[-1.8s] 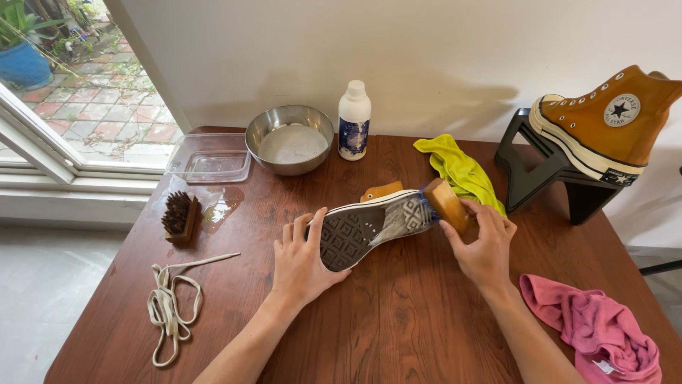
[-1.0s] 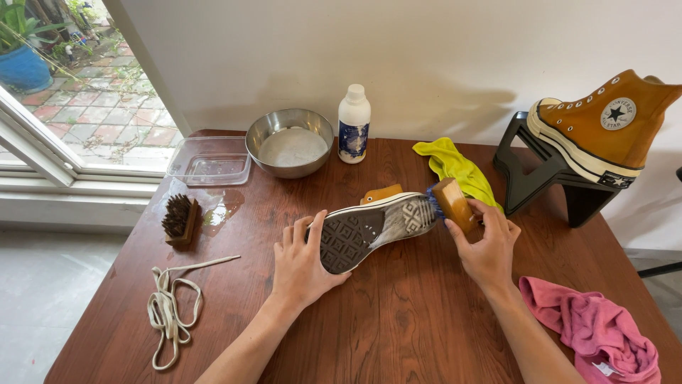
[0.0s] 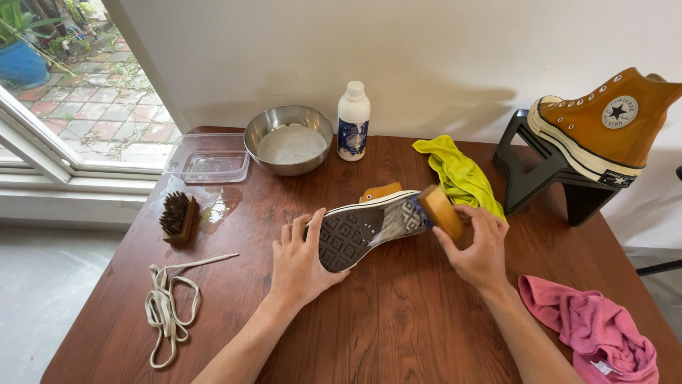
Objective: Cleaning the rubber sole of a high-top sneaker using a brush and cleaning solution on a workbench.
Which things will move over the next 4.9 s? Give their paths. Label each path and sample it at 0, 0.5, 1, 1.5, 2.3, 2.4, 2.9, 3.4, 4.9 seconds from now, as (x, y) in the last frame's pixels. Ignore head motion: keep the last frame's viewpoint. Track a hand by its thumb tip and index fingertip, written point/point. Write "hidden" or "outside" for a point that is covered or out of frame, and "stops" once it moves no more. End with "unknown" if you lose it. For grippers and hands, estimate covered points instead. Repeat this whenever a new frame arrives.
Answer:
wooden scrub brush with blue bristles: (440, 212) (443, 210) (443, 210) (446, 210) (449, 207) (451, 207) (453, 207) (421, 221) (411, 219)
right hand: (433, 230)/(456, 207) (438, 228)/(460, 208) (435, 229)/(459, 208) (435, 227)/(461, 207) (441, 224)/(466, 205) (442, 223)/(467, 204) (444, 222)/(470, 204) (415, 237)/(439, 216) (412, 236)/(427, 210)

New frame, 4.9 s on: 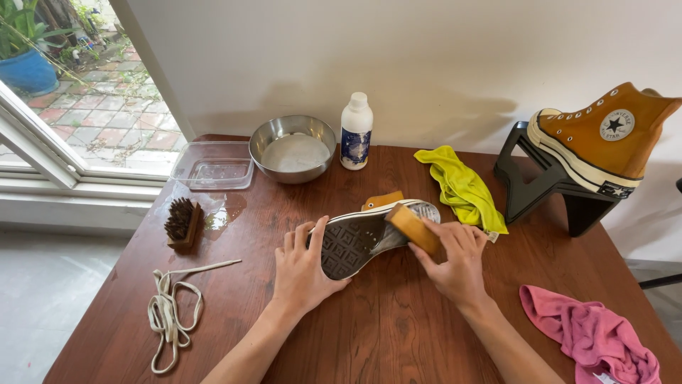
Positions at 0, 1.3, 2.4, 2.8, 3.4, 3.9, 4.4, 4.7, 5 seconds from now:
wooden scrub brush with blue bristles: (412, 228) (442, 215) (432, 218) (424, 219) (423, 222) (454, 212) (419, 232) (431, 226) (464, 210)
right hand: (414, 245)/(428, 220) (440, 232)/(453, 208) (429, 237)/(444, 214) (424, 239)/(437, 215) (418, 241)/(432, 218) (451, 226)/(470, 208) (413, 248)/(432, 223) (425, 245)/(441, 219) (459, 225)/(479, 208)

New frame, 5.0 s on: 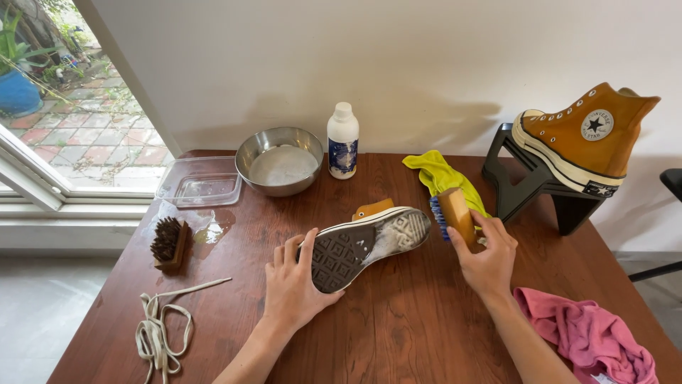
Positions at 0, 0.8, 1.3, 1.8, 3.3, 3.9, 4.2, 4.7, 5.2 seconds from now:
wooden scrub brush with blue bristles: (454, 214) (445, 222) (415, 234) (419, 230) (422, 223) (417, 226) stops
right hand: (449, 230)/(469, 212) (439, 237)/(458, 220) (409, 252)/(425, 226) (417, 244)/(432, 221) (422, 241)/(437, 216) (419, 243)/(431, 218) stops

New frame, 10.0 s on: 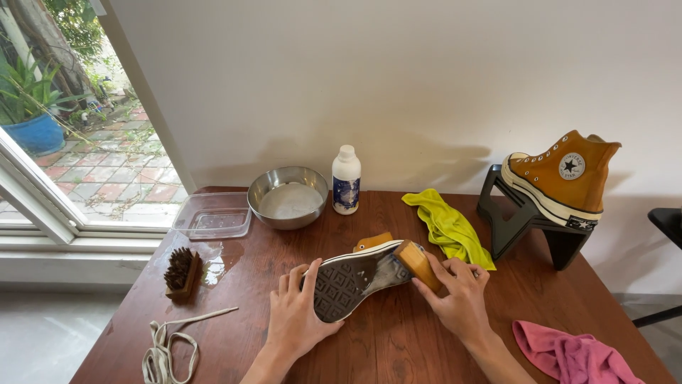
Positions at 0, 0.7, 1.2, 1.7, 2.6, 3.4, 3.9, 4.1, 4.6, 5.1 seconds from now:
wooden scrub brush with blue bristles: (417, 266) (403, 265) (406, 265) (387, 276) (439, 254) (411, 265) (415, 266) (408, 270) (431, 258) (432, 258)
right hand: (417, 282)/(427, 256) (401, 289)/(410, 256) (402, 288)/(413, 256) (386, 299)/(396, 265) (432, 272)/(452, 250) (406, 282)/(425, 256) (411, 283)/(427, 256) (405, 286)/(418, 258) (426, 276)/(445, 253) (429, 276)/(445, 252)

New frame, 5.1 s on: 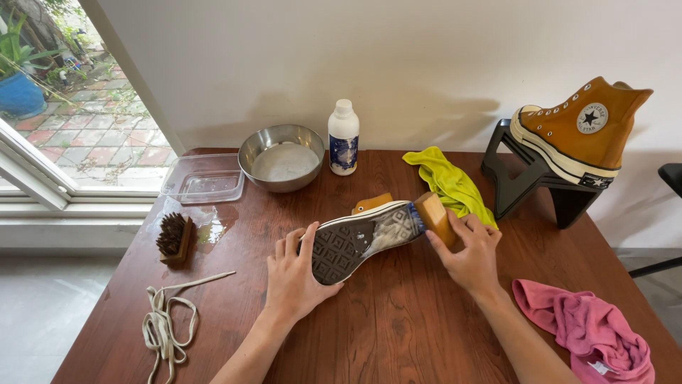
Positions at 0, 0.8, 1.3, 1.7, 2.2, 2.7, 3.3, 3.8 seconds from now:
wooden scrub brush with blue bristles: (434, 219) (435, 224) (432, 227) (416, 231) (419, 224) (419, 223) (437, 213) (431, 216)
right hand: (430, 237)/(448, 213) (425, 239)/(445, 217) (420, 242)/(440, 225) (405, 251)/(423, 225) (410, 244)/(424, 213) (412, 241)/(428, 216) (432, 231)/(444, 209) (435, 231)/(442, 208)

